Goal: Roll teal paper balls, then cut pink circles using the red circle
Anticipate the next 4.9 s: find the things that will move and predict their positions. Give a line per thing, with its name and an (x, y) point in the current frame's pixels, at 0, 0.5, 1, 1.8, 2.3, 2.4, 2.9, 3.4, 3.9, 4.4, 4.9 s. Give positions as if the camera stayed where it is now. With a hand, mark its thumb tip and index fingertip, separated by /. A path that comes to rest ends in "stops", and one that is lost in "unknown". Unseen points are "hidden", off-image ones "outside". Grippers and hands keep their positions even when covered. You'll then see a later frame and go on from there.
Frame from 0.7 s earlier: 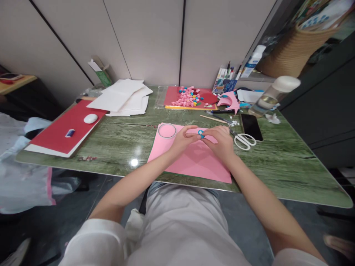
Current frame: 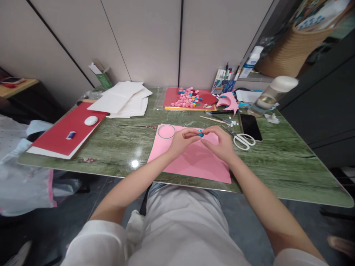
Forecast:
teal rolled paper piece: (201, 134) (201, 137) (201, 141) (202, 146) (202, 150) (201, 148) (199, 144) (198, 144) (198, 142) (198, 140) (197, 145)
left hand: (201, 139)/(200, 134) (200, 142)/(201, 138) (199, 144)/(201, 140) (200, 148)/(201, 145) (201, 152)/(202, 149) (200, 151)/(201, 148) (197, 146)/(199, 144) (197, 146)/(199, 144) (198, 143)/(200, 143) (196, 141)/(199, 141) (196, 147)/(198, 145)
right hand: (203, 140)/(203, 134) (204, 140)/(205, 133) (204, 142)/(203, 138) (203, 146)/(204, 141) (204, 150)/(204, 145) (203, 149)/(203, 145) (203, 145)/(202, 143) (202, 144)/(201, 144) (203, 142)/(201, 144) (203, 142)/(200, 142) (201, 146)/(200, 146)

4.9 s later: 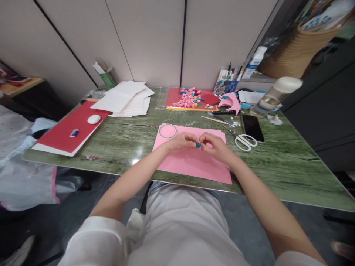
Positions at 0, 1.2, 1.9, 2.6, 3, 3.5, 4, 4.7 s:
teal rolled paper piece: (198, 145) (200, 140) (204, 138) stops
teal rolled paper piece: (232, 118) (237, 119) (201, 132) (204, 133) (201, 135) (201, 133) stops
left hand: (197, 147)/(199, 145) (199, 143)/(200, 138) (203, 141)/(203, 137) (202, 139)/(202, 134) (200, 140)/(203, 136) (200, 140)/(204, 136) (201, 138)/(205, 135) (198, 134)/(203, 132)
right hand: (202, 146)/(201, 146) (242, 124)/(240, 119) (207, 141)/(206, 136) (206, 137)/(206, 136) (205, 139)/(204, 135) (206, 140)/(206, 137) (207, 139)/(208, 137) (208, 138)/(208, 136)

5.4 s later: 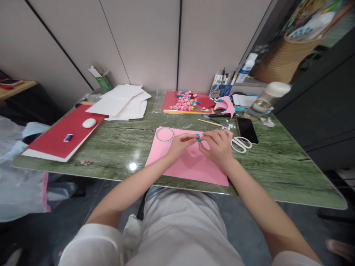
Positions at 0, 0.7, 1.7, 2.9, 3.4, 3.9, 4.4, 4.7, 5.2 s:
left hand: (196, 140)/(198, 136) (196, 141)/(196, 138) (195, 142)/(193, 140) (195, 139)/(193, 136) (194, 138)/(193, 139) (195, 139)/(194, 140) (194, 141)/(192, 142) (193, 141)/(191, 141) (195, 141)/(194, 137)
right hand: (202, 142)/(202, 140) (202, 142)/(202, 140) (201, 143)/(200, 140) (201, 143)/(199, 140) (201, 143)/(199, 141) (200, 144)/(199, 142) stops

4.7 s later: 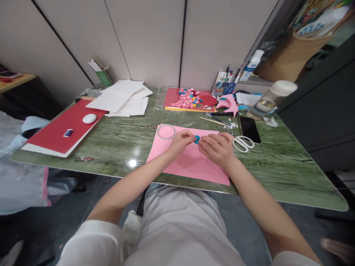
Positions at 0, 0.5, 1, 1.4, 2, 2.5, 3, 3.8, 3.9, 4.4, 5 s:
teal rolled paper piece: (196, 141) (197, 141) (198, 141) (198, 140) (197, 139) (198, 140) (200, 139) (202, 139) (202, 139) (200, 136) (203, 138)
left hand: (195, 139)/(194, 139) (197, 139)/(197, 135) (197, 138)/(198, 135) (197, 137)/(197, 134) (197, 137)/(197, 135) (197, 138)/(197, 135) (198, 140)/(200, 134) (200, 141)/(199, 135) (200, 141)/(200, 135) (199, 137)/(196, 130) (202, 141)/(199, 131)
right hand: (202, 145)/(200, 144) (202, 143)/(201, 142) (203, 143)/(201, 142) (203, 144)/(200, 143) (202, 144)/(200, 143) (203, 142)/(202, 140) (203, 141)/(205, 138) (204, 141)/(205, 138) (204, 141)/(205, 138) (207, 138)/(208, 138) (207, 140)/(209, 138)

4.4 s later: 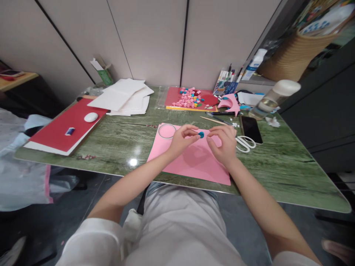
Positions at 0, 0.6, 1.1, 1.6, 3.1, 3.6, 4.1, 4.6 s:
right hand: (208, 138)/(209, 138) (209, 140)/(210, 138) (207, 141)/(207, 137) (206, 142)/(207, 138) (206, 139)/(206, 138) (205, 139)/(205, 139) (206, 139)/(205, 139) (201, 140)/(200, 139)

